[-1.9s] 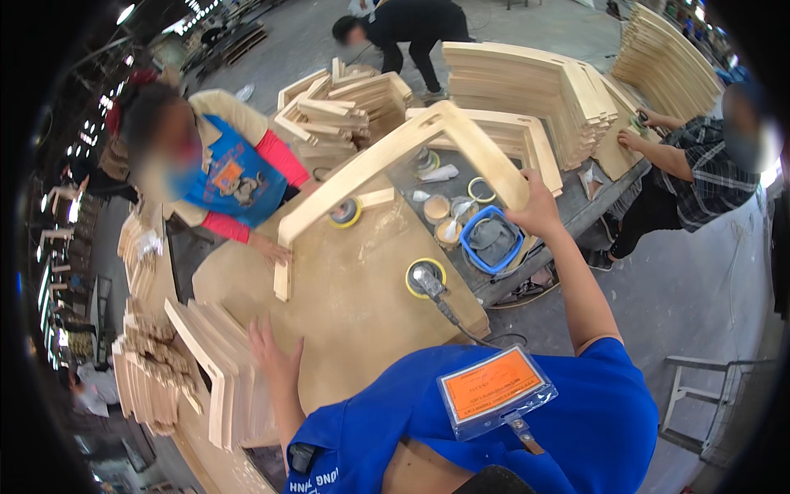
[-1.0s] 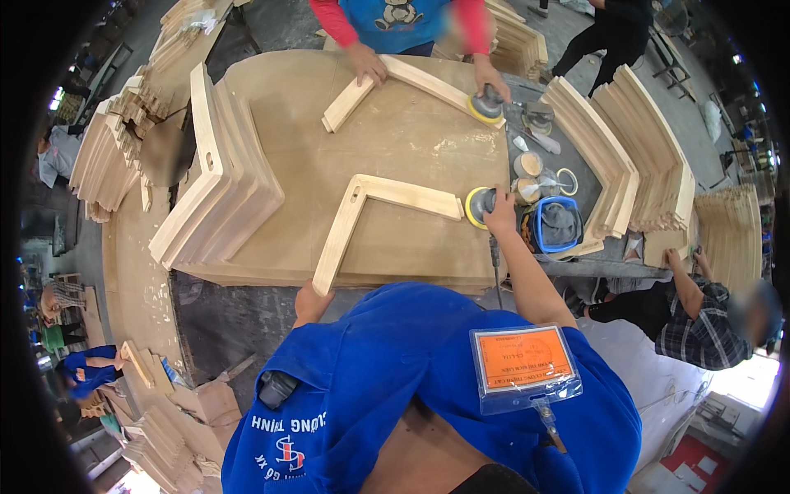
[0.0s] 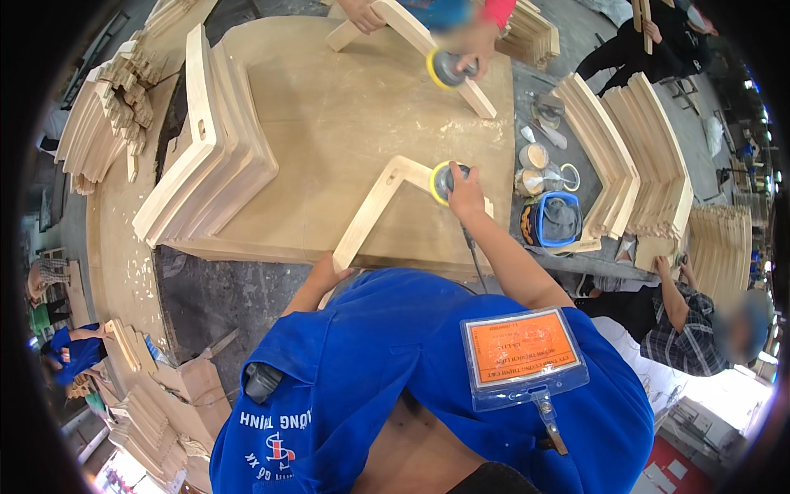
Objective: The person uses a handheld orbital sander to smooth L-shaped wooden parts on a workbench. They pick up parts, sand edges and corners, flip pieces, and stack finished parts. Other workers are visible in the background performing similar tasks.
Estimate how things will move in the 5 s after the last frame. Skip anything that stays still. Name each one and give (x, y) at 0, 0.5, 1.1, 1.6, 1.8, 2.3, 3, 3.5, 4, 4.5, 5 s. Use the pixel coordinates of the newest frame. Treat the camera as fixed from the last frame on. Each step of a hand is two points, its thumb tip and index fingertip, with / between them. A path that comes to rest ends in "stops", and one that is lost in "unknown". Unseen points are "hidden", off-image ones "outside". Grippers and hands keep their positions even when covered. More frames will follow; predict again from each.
L-shaped wooden part: (397, 168) (397, 167) (397, 167) (387, 184) (398, 170) stops
orbital sander with yellow pad: (447, 183) (445, 179) (430, 164) (404, 173) (427, 178) (416, 171) (418, 175) (465, 200) (426, 182) (482, 213) (424, 171)
right hand: (450, 190)/(454, 162) (448, 185)/(452, 156) (431, 172)/(435, 143) (414, 177)/(405, 153) (429, 185)/(429, 156) (423, 173)/(415, 149) (425, 181)/(418, 156) (467, 209)/(471, 181) (432, 190)/(426, 164) (483, 223)/(493, 193) (431, 178)/(428, 147)

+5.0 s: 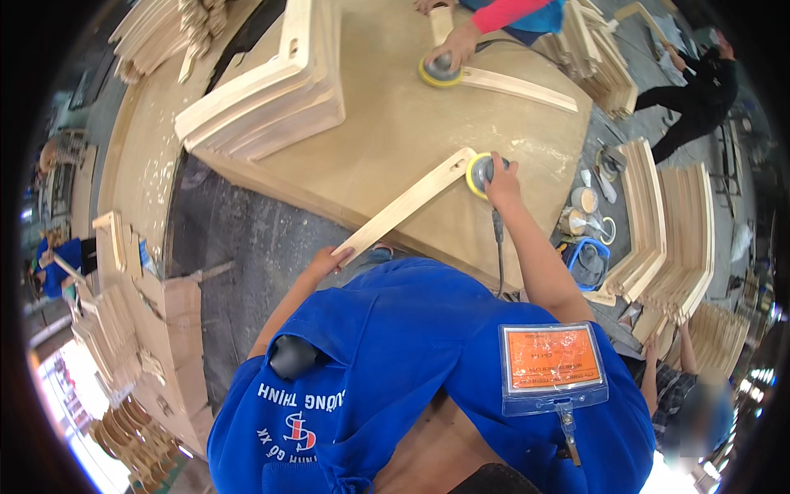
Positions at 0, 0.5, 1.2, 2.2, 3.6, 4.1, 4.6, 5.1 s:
L-shaped wooden part: (458, 162) (467, 158) (471, 156) (434, 168) (466, 204) (437, 174) (601, 149) (512, 91)
orbital sander with yellow pad: (485, 174) (397, 198) (398, 185) (462, 159) (538, 223) (545, 222) stops
left hand: (351, 248)/(345, 253) (320, 209)/(348, 221) (305, 214)/(338, 222) (336, 212)/(337, 216) (317, 151)/(311, 99) (363, 49)/(353, 10) (461, 243)/(497, 190) (450, 173)/(463, 165)
right hand: (487, 183)/(495, 153) (413, 210)/(395, 183) (411, 198)/(395, 169) (468, 167)/(466, 139) (526, 226)/(540, 199) (466, 250)/(468, 215) (582, 212)/(563, 183) (600, 188)/(577, 153)

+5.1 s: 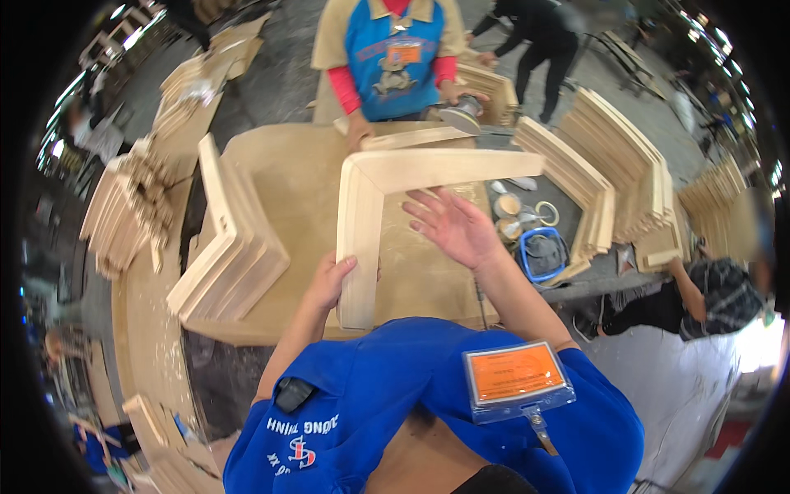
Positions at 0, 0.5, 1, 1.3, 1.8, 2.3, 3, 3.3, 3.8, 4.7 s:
L-shaped wooden part: (368, 175) (149, 225) (224, 224) (218, 223) (221, 225) (221, 225) hidden hidden hidden hidden
left hand: (352, 260)/(368, 249) (183, 301)/(189, 280) (214, 270)/(195, 249) (203, 267)/(186, 248) (258, 254)/(243, 238) (342, 329)/(327, 315) (238, 382)/(237, 374) (210, 383)/(217, 371) (172, 292)/(187, 289) (173, 273)/(184, 281)
right hand: (456, 193)/(429, 184) (429, 230)/(411, 221) (427, 255)/(414, 243) (440, 272)/(434, 259) (552, 245)/(554, 238) (424, 293)/(414, 284) (304, 228)/(305, 227) (278, 177)/(289, 180) (260, 172)/(260, 181) (259, 177)/(253, 184)

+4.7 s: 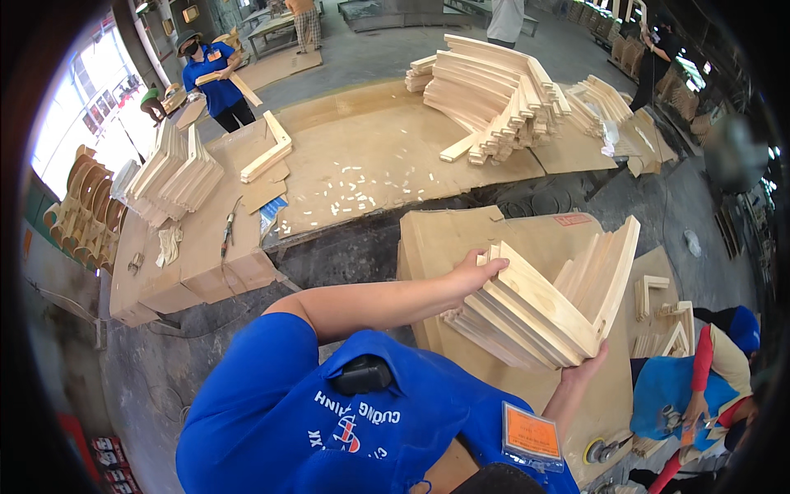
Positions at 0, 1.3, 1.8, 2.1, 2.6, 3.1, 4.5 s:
bunch of L-shaped wooden parts: (574, 333) (525, 321) (300, 237) (250, 225) (222, 193) (203, 177) (185, 147)
left hand: (504, 261)/(482, 256) (415, 258)/(414, 250) (224, 253)/(227, 249) (193, 260)/(195, 258) (179, 248)/(179, 247) (167, 226)/(168, 230) (190, 200)/(189, 200)
right hand: (606, 341)/(593, 324) (584, 313)/(567, 298) (346, 204)/(339, 206) (278, 199)/(283, 199) (237, 177)/(243, 178) (216, 163)/(222, 166) (238, 224)/(252, 223)

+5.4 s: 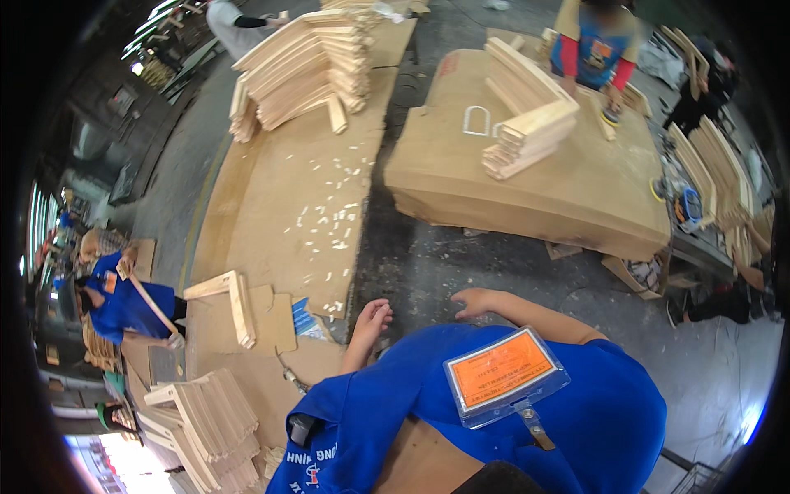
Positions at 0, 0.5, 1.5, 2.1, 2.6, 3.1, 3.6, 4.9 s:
bunch of L-shaped wooden parts: (552, 119) (552, 119) (557, 124) (559, 122) (559, 114) (559, 113) (545, 118) (261, 281)
left hand: (385, 306)/(386, 302) (459, 225)/(458, 229) (482, 147)/(482, 161) (502, 135)/(493, 152) (499, 113)/(506, 129) (502, 113)/(505, 131) (491, 126)/(481, 141) (290, 391)/(282, 391)
right hand: (456, 319)/(451, 300) (533, 255)/(534, 243) (578, 103)/(573, 114) (560, 105)/(550, 115) (562, 97)/(548, 106) (565, 94)/(550, 104) (553, 98)/(537, 107) (240, 257)/(250, 267)

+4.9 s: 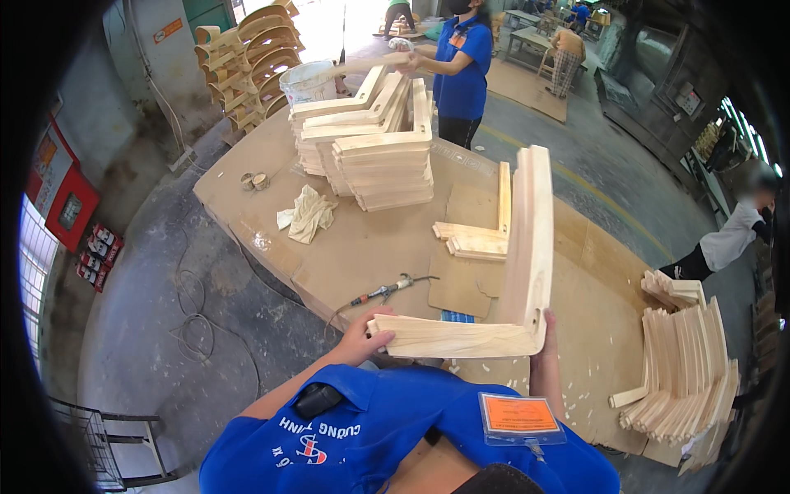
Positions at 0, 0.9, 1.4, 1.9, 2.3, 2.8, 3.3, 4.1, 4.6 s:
bunch of L-shaped wooden parts: (516, 333) (430, 131) (412, 117) (412, 114) (412, 114) hidden hidden hidden hidden
left hand: (391, 336)/(394, 316) (331, 121)/(334, 133) (330, 120)/(319, 116) (389, 193)/(383, 164) (465, 349)/(486, 323) (473, 486)/(485, 478) outside/(494, 491) outside outside
right hand: (548, 309)/(532, 302) (450, 97)/(439, 106) (457, 190)/(466, 192) (412, 349)/(425, 346) (433, 431)/(447, 428) outside outside outside outside

